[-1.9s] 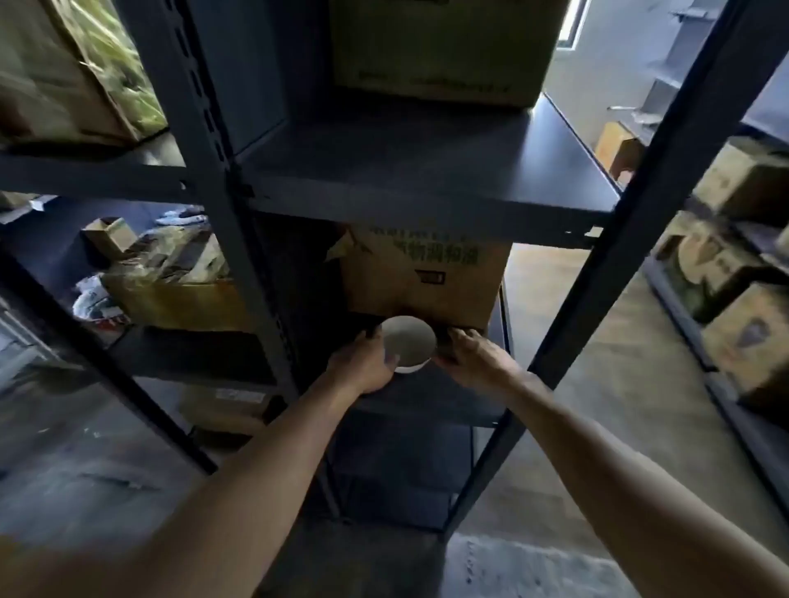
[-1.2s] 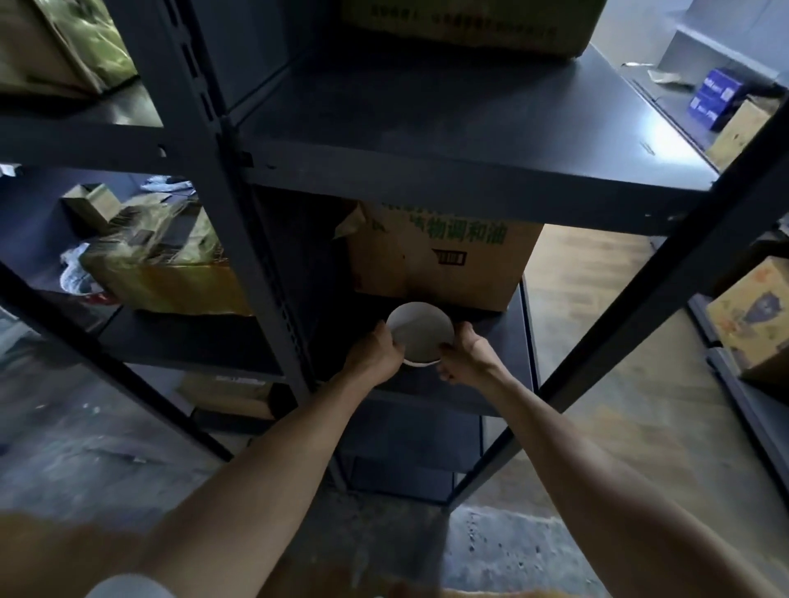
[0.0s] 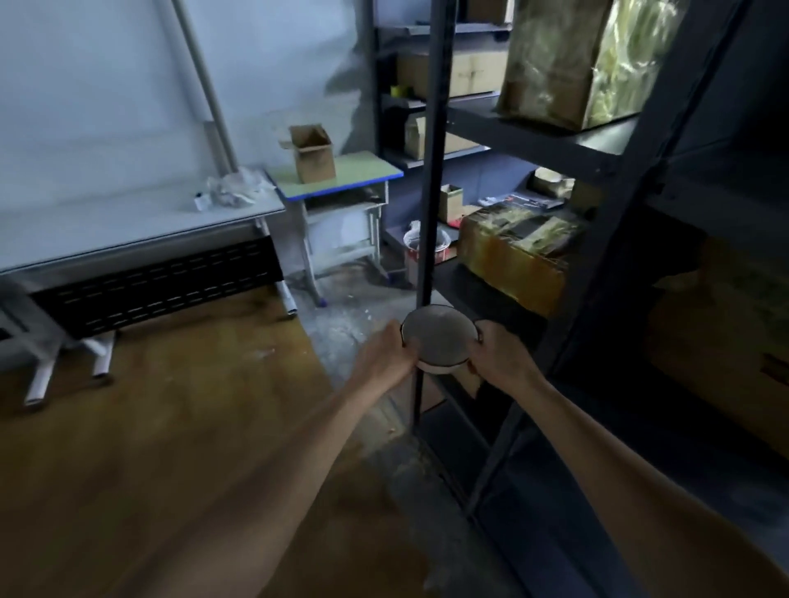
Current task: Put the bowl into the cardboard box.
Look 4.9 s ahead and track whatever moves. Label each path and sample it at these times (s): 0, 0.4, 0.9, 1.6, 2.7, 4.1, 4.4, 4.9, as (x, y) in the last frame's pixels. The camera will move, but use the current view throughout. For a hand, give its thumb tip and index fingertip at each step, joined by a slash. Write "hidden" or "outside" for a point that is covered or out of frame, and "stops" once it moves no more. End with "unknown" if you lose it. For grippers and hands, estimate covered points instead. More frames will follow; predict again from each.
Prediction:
small white bowl: (439, 338) (307, 297) (235, 257) (274, 198) (271, 157) (303, 131) (306, 133) (313, 142)
left hand: (414, 335)/(404, 343) (283, 296)/(278, 308) (211, 256)/(211, 264) (257, 196)/(251, 205) (259, 156)/(255, 163) (293, 131)/(291, 132) (297, 133)/(295, 134) (304, 142)/(303, 143)
right hand: (468, 337)/(467, 346) (331, 291)/(330, 305) (263, 256)/(261, 268) (294, 196)/(291, 203) (284, 156)/(284, 162) (312, 129)/(315, 131) (315, 131)/(319, 131) (324, 139)/(325, 140)

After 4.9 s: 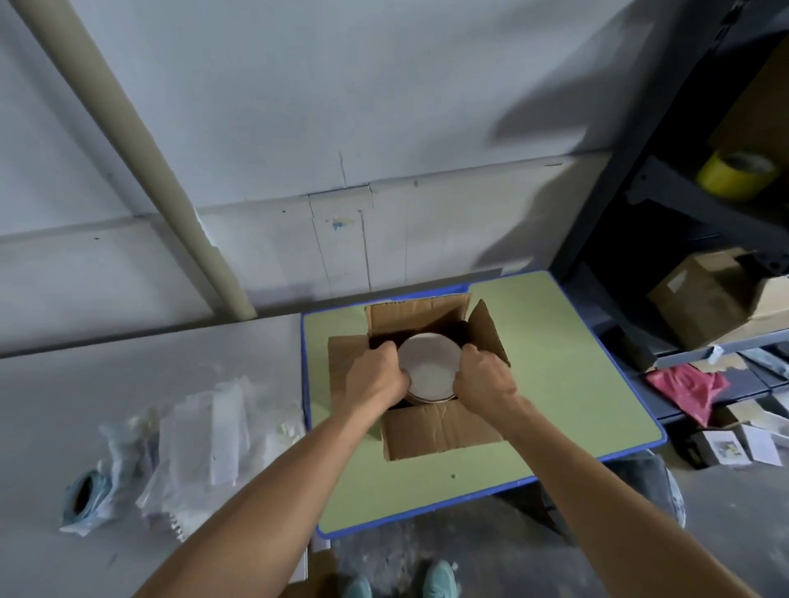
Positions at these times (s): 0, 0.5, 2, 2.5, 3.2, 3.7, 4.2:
left hand: (400, 369)/(397, 361) (400, 374)/(393, 350) (414, 368)/(379, 351) (409, 368)/(382, 354) (396, 323)/(396, 362) (418, 337)/(405, 363) (407, 371)/(388, 368)
right hand: (468, 372)/(468, 362) (461, 374)/(462, 356) (443, 372)/(460, 354) (443, 375)/(456, 352) (428, 339)/(448, 351) (428, 356)/(450, 355) (456, 380)/(462, 354)

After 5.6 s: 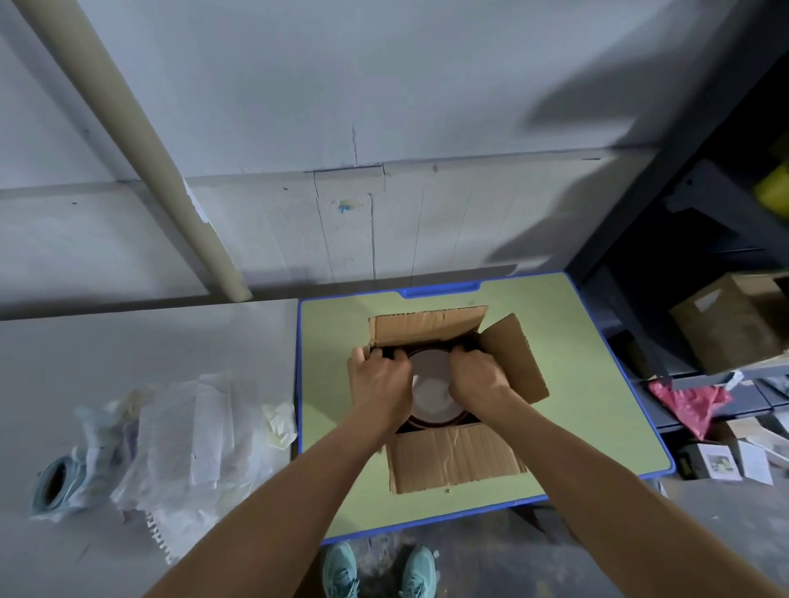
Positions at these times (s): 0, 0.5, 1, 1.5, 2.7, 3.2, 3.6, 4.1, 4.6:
small white bowl: (432, 385) (446, 363) (389, 351) (294, 341) (329, 347) stops
large white dark-rimmed bowl: hidden hidden (428, 399) (428, 399) (423, 394) (426, 396) (423, 396) (440, 367) (342, 357)
small open cardboard box: (443, 397) (443, 397) (443, 397) (443, 397) (443, 397) (425, 401) (435, 398) (451, 407) (448, 398)
left hand: (401, 391)/(396, 385) (422, 350)/(410, 336) (349, 357)/(370, 320) (264, 361)/(274, 335) (313, 345)/(314, 337) (404, 394)/(389, 381) (386, 401)/(390, 366) (412, 366)/(402, 360) (290, 367)/(307, 353)
right hand: (467, 374)/(461, 361) (480, 352)/(477, 329) (425, 326)/(427, 341) (412, 383)/(418, 377) (437, 391)/(445, 367) (448, 386)/(454, 359) (453, 372)/(449, 367) (482, 345)/(478, 331) (394, 349)/(393, 350)

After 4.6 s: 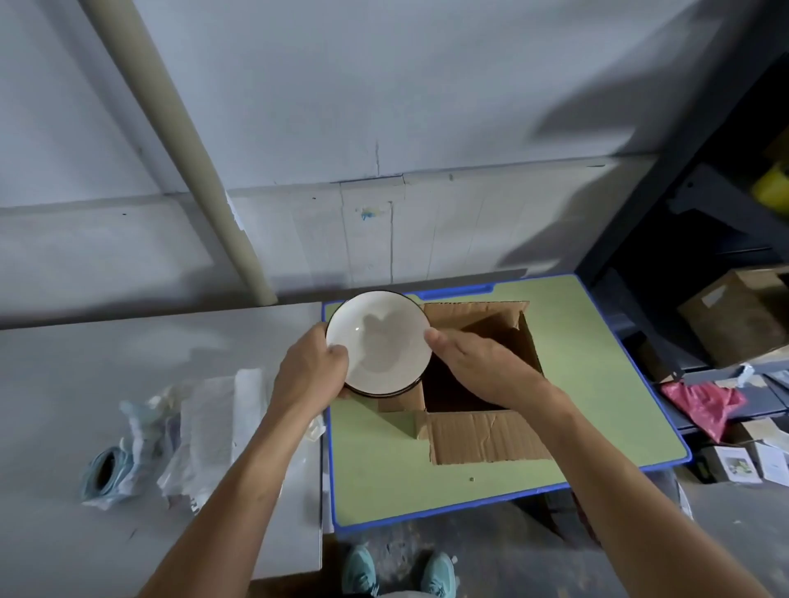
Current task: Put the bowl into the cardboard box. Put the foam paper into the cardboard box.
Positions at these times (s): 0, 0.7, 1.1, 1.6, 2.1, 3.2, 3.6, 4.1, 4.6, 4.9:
large white dark-rimmed bowl: (378, 343) (354, 424) (371, 413) stops
large white dark-rimmed bowl: (378, 358) (355, 435) (371, 424) (375, 423) hidden hidden hidden hidden hidden hidden
white foam paper sheet: (229, 425) (229, 425) (229, 425) (229, 425) (229, 425) (239, 407) (249, 407) (274, 376) (390, 350) (460, 361)
small open cardboard box: (477, 377) (488, 364) stops
left hand: (331, 353)/(346, 341) (320, 446)/(324, 433) (338, 433)/(337, 418) (356, 411)/(336, 410) (313, 429)/(307, 417) (237, 434)/(234, 435) (253, 425)/(253, 417) (250, 367)/(224, 346) (355, 345)/(374, 321) (430, 344)/(442, 313)
right hand: (427, 332)/(424, 337) (445, 412)/(442, 392) (444, 411)/(443, 388) (435, 398)/(436, 372) (363, 427)/(353, 410) (245, 417)/(264, 417) (285, 397)/(278, 403) (317, 360)/(322, 376) (431, 338)/(432, 323) (512, 356)/(506, 322)

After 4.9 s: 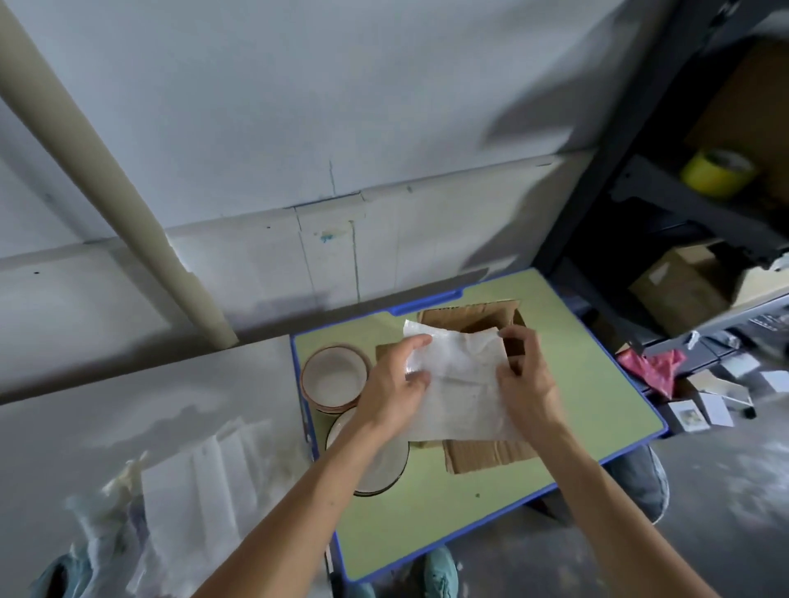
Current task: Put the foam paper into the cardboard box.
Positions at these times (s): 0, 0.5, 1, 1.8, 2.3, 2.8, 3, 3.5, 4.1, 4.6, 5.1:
white foam paper sheet: (459, 383) (475, 379) (470, 386) (463, 388) (472, 393) (472, 393) (472, 393) (472, 393) (472, 393) (461, 398) (457, 393)
left hand: (425, 370)/(431, 336) (439, 381)/(442, 344) (455, 394)/(446, 385) (472, 401)/(455, 389) (482, 408)/(443, 329) (465, 423)/(449, 332) (468, 430)/(450, 334) (445, 361)/(438, 324) (432, 345)/(438, 332) (435, 363)/(439, 333) (431, 370)/(433, 339)
right hand: (508, 368)/(497, 336) (529, 379)/(504, 342) (493, 375)/(487, 355) (485, 395)/(474, 363) (501, 395)/(522, 347) (519, 377)/(525, 331) (507, 370)/(528, 329) (492, 419)/(504, 355) (516, 440)/(517, 358) (485, 398)/(478, 391) (454, 418)/(455, 393)

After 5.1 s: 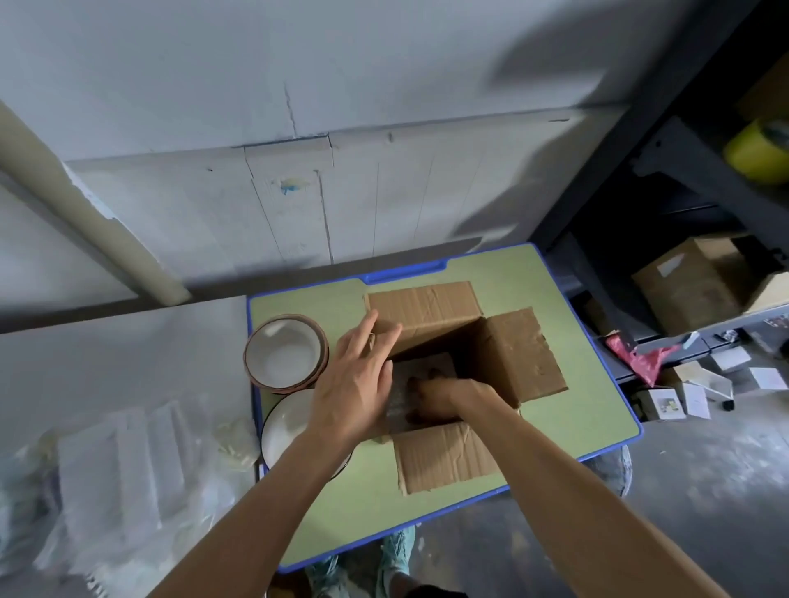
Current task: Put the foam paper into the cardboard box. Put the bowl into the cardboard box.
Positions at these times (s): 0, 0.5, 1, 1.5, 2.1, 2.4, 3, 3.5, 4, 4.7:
large white dark-rimmed bowl: (293, 429) (293, 429) (293, 429) (293, 429) (280, 438) (239, 434) (430, 374) (425, 389) (422, 392) (419, 393)
white foam paper sheet: (417, 385) (416, 382) (402, 414) (402, 414) (402, 414) (402, 414) (402, 414) hidden hidden hidden
left hand: (386, 362)/(393, 326) (383, 363)/(393, 326) (388, 368)/(388, 326) (271, 433)/(257, 408) (247, 430)/(262, 399) (186, 409)/(204, 389) (361, 374)/(374, 361) (387, 383)/(386, 363) (387, 386)/(387, 363) (385, 390)/(384, 352)
right hand: (410, 411)/(418, 380) (414, 417)/(410, 392) (409, 393)/(403, 378) (299, 447)/(297, 417) (305, 439)/(309, 394) (281, 409)/(300, 401) (480, 362)/(480, 355) (456, 369)/(455, 357) (451, 390)/(455, 361) (448, 389)/(448, 376)

